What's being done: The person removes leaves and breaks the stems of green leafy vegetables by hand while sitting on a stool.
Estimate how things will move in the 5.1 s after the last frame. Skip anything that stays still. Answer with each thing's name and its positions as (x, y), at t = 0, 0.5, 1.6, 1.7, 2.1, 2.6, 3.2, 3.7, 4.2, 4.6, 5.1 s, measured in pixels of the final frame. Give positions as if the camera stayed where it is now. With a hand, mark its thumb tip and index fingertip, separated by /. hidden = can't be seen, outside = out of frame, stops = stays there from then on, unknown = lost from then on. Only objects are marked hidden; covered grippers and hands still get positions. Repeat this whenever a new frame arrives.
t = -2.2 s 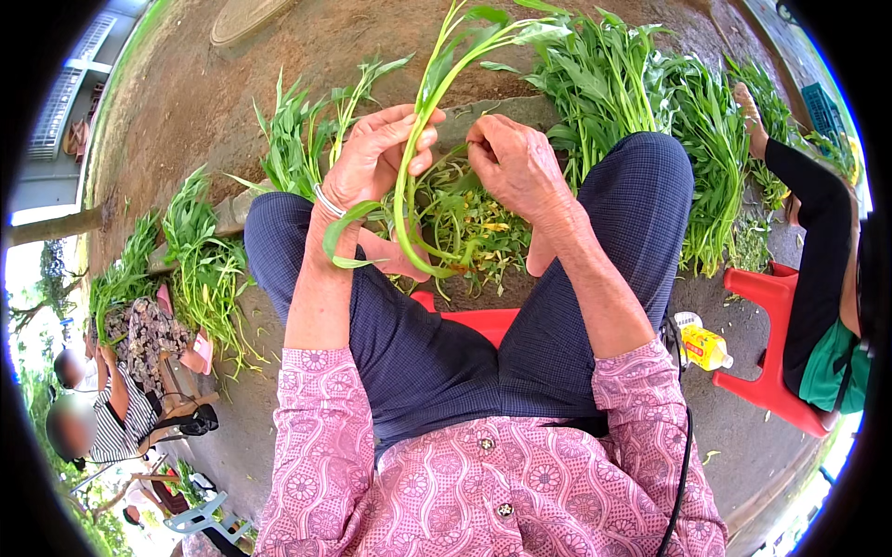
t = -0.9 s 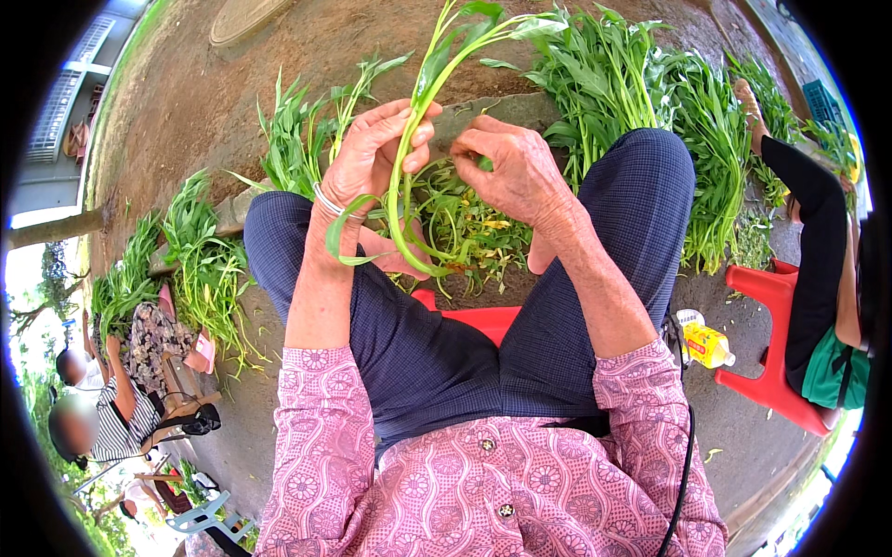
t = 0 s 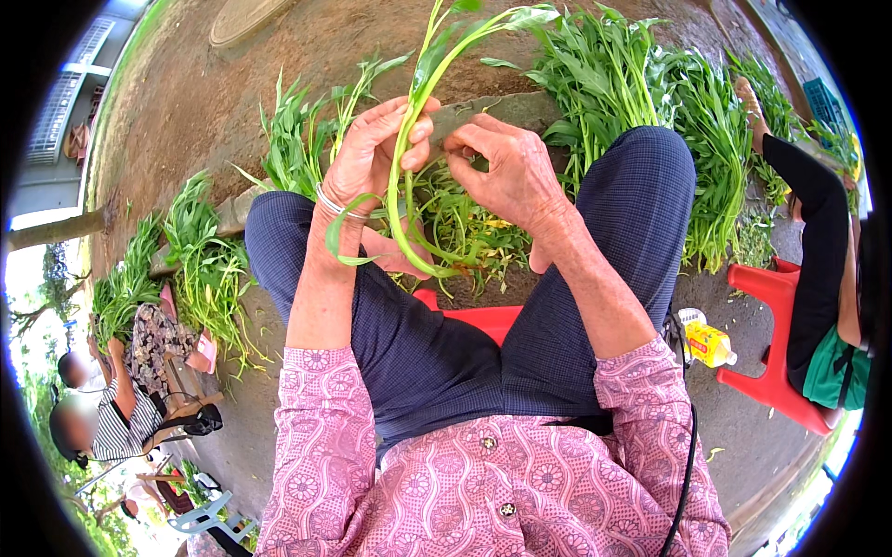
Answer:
green water spinach stalk: (411, 117) hidden hidden (405, 114) (408, 112) (400, 108) (408, 112) (392, 110) (397, 111) (399, 113) (382, 112)
right hand: (458, 157)/(462, 151) (453, 161)/(457, 159) (453, 177)/(454, 174) (452, 172)/(453, 169) (449, 161)/(446, 157) (452, 159)/(447, 145) (424, 159)/(440, 161) (443, 170)/(442, 163) (431, 191)/(444, 177) (436, 186)/(448, 177) (469, 131)/(494, 143)

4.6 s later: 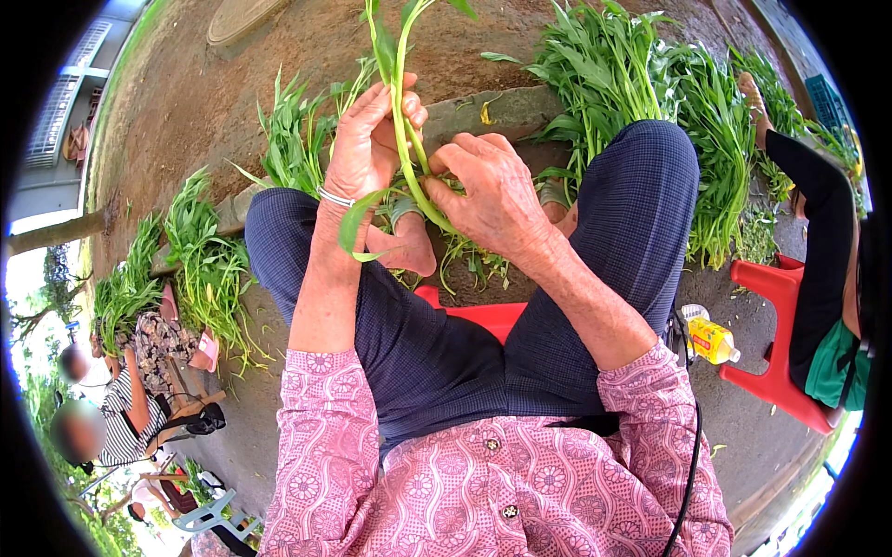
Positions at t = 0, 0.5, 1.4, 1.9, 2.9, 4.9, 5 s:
green water spinach stalk: (399, 109) (381, 109) (408, 116) (418, 116) (417, 116) (388, 121) (388, 121)
left hand: (386, 87)/(417, 79) (368, 86)/(406, 75) (402, 94)/(423, 87) (413, 96)/(433, 91) (407, 94)/(417, 91) (346, 94)/(352, 95) (345, 94)/(351, 96)
right hand: (437, 183)/(449, 174) (470, 127)/(496, 138) (431, 182)/(427, 174) (444, 168)/(446, 169) (442, 167)/(452, 168) (465, 173)/(473, 155) (463, 172)/(470, 159)

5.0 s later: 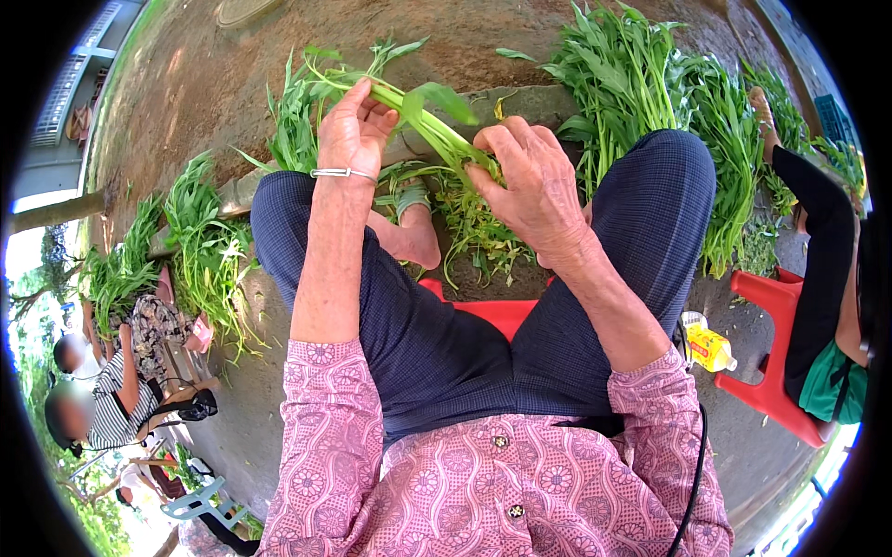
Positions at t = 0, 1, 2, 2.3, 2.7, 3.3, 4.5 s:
green water spinach stalk: (407, 109) (390, 102) (412, 123) (437, 111) (466, 108) (443, 93) (379, 104)
left hand: (362, 80)/(368, 81) (337, 85)/(341, 82) (384, 77)/(402, 77) (401, 80)/(417, 74) (461, 135)/(460, 112) (459, 102)/(443, 88) (369, 79)/(372, 76)
right hand: (482, 165)/(491, 152) (532, 134)/(533, 126) (443, 212)/(451, 201) (447, 194)/(446, 175) (468, 157)/(478, 151) (466, 155)/(473, 152) (517, 139)/(505, 131)

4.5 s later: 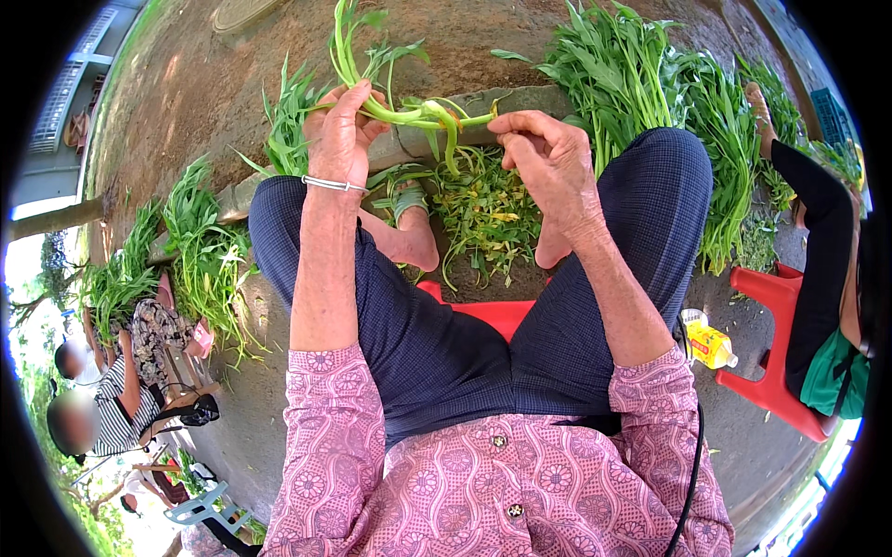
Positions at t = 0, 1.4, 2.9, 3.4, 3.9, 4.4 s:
green water spinach stalk: (374, 109) (404, 109) (349, 106) (382, 112) (389, 115) (396, 114)
left hand: (363, 84)/(367, 80) (413, 91)/(422, 83) (335, 83)/(335, 87) (373, 80)/(378, 83) (391, 88)/(394, 91) (397, 90)/(408, 89)
right hand: (511, 140)/(500, 132) (459, 190)/(457, 182) (478, 167)/(480, 162) (488, 134)/(471, 124) (473, 151)/(452, 150) (460, 165)/(439, 172)

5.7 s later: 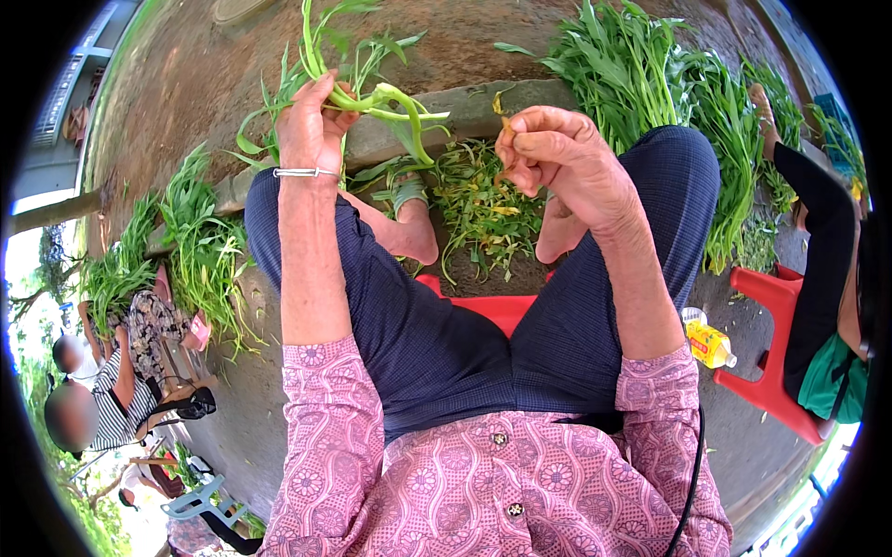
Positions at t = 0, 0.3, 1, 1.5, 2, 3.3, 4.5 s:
green water spinach stalk: (339, 97) (327, 99) (344, 87) (377, 64) (400, 67) (488, 94) (459, 86)
left hand: (328, 76)/(335, 72) (316, 81)/(321, 80) (337, 63)/(358, 53) (375, 69)/(397, 62) (399, 75)/(421, 71) (479, 119)/(480, 135) (454, 96)/(475, 103)
right hand: (524, 132)/(508, 136) (472, 178)/(453, 170) (502, 140)/(509, 145) (512, 128)/(511, 133) (513, 127)/(511, 130) (500, 104)/(496, 109) (542, 89)/(528, 87)

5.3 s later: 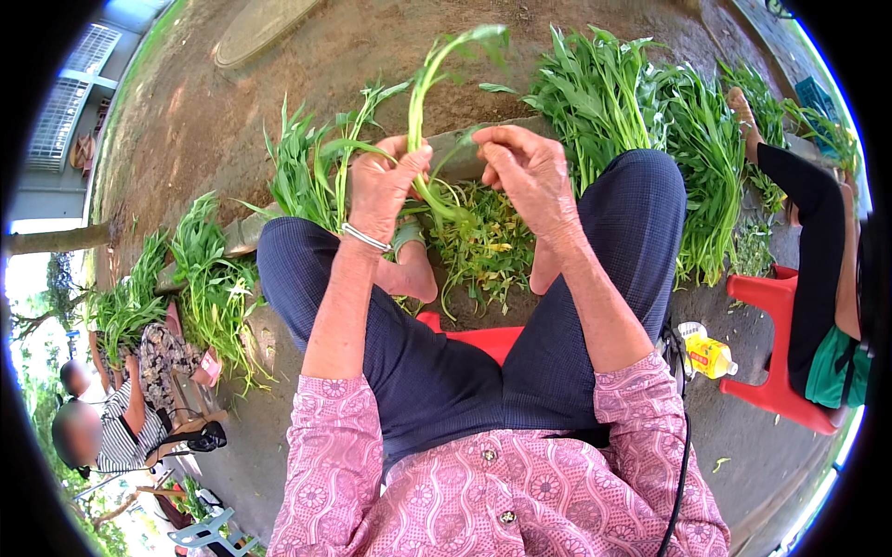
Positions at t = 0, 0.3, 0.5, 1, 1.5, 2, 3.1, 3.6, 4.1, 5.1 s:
green water spinach stalk: (415, 136) (448, 139) (468, 136) (501, 139) (485, 157) (482, 158) (473, 169) (485, 161) (504, 155) (499, 156)
left hand: (426, 150)/(425, 148) (461, 170)/(452, 165) (469, 178)/(458, 161) (426, 153)/(435, 136) (471, 190)/(471, 189) (471, 187)/(473, 188) (489, 219)/(492, 217) (500, 203)/(498, 197) (512, 198)/(509, 191) (509, 198)/(511, 195)
right hand: (491, 150)/(479, 143) (472, 148)/(467, 145) (465, 148)/(466, 149) (497, 134)/(491, 145) (486, 145)/(475, 152) (481, 153)/(471, 160) (479, 181)/(465, 181) (483, 179)/(494, 179) (504, 170)/(512, 172) (509, 175)/(506, 172)

